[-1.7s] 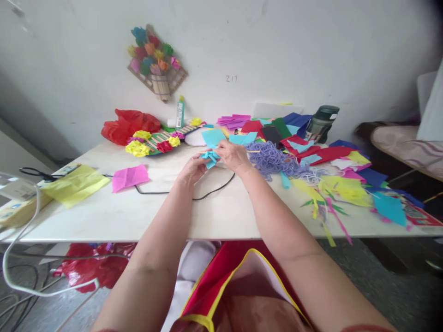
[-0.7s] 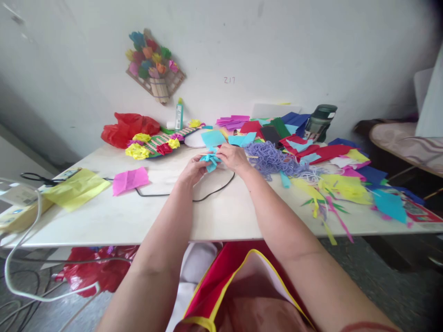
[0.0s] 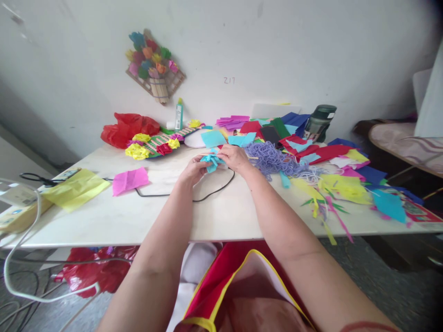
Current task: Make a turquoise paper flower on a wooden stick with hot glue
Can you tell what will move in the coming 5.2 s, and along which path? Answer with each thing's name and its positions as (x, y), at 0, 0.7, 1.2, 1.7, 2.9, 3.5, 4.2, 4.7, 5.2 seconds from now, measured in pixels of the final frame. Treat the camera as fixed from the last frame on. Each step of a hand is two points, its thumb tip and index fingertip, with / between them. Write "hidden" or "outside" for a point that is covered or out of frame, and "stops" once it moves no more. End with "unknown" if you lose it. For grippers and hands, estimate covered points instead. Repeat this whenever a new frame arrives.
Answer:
turquoise paper flower: (211, 161) (212, 163) (209, 160) (201, 154) (202, 155) (203, 159) (207, 160) stops
thin wooden stick: (241, 157) (240, 157) (223, 152) (219, 150) (217, 149) (217, 151) (222, 156) stops
white hot glue gun: hidden hidden (220, 165) (209, 163) (227, 154) (235, 142) (227, 148) stops
left hand: (212, 163)/(213, 154) (207, 151)/(213, 155) (204, 147)/(206, 155) (192, 143)/(197, 150) (195, 145)/(200, 150) (196, 145)/(200, 154) (203, 149)/(206, 155) stops
right hand: (218, 155)/(216, 157) (218, 155)/(216, 158) (220, 150)/(217, 149) (215, 163)/(215, 160) (231, 161)/(230, 159) (236, 157)/(238, 158) (228, 160)/(233, 161) (229, 161)/(231, 161) (229, 161)/(229, 162)

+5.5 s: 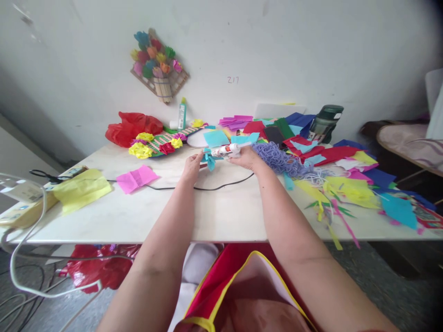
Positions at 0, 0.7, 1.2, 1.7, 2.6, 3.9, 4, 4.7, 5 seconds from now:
turquoise paper flower: (209, 160) (208, 159) (208, 157) (196, 152) (208, 156) (212, 161) (212, 160) (209, 158) (208, 158)
thin wooden stick: (224, 156) (223, 155) (222, 152) (212, 138) (224, 147) (227, 155) stops
white hot glue gun: (226, 150) (224, 150) (229, 147) (228, 152) (221, 164) (226, 165) stops
left hand: (205, 149)/(208, 154) (204, 148)/(206, 154) (201, 147)/(204, 153) (186, 144)/(193, 147) (200, 146)/(204, 150) (212, 164)/(214, 154) (213, 165)/(214, 154) (209, 161)/(208, 153) (209, 161)/(208, 152)

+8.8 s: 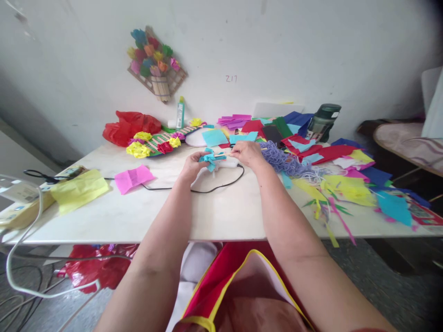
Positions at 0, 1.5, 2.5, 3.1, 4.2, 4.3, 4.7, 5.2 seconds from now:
thin wooden stick: (225, 153) (227, 153) (219, 139) (218, 140) (210, 146) stops
left hand: (211, 164)/(210, 154) (209, 158)/(204, 150) (210, 161)/(213, 153) (208, 151)/(209, 147) (213, 157)/(214, 156) stops
right hand: (231, 153)/(231, 156) (236, 156)/(236, 159) (225, 153)/(220, 147) (223, 150)/(222, 152) (217, 154)/(217, 156) stops

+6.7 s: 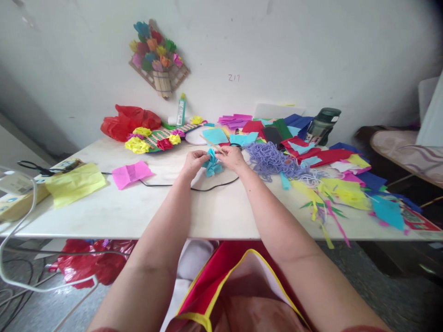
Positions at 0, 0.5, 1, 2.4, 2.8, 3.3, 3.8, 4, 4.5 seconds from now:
thin wooden stick: (211, 143) (218, 150) (220, 152) (212, 145) (212, 146) (212, 146) (212, 156) (210, 155) (214, 147)
left hand: (213, 156)/(210, 160) (213, 155)/(210, 159) (212, 157)/(211, 159) (213, 157)/(213, 160) (213, 157)/(213, 160) (214, 157)/(215, 159) (210, 153)/(208, 156) (212, 156)/(210, 158) (213, 158)/(213, 147)
right hand: (215, 156)/(214, 154) (217, 154)/(215, 153) (216, 155)/(215, 157) (217, 154)/(218, 163) (217, 154)/(218, 162) (218, 155)/(218, 161) (214, 157)/(211, 157) (215, 158)/(213, 158) (219, 155)/(218, 159)

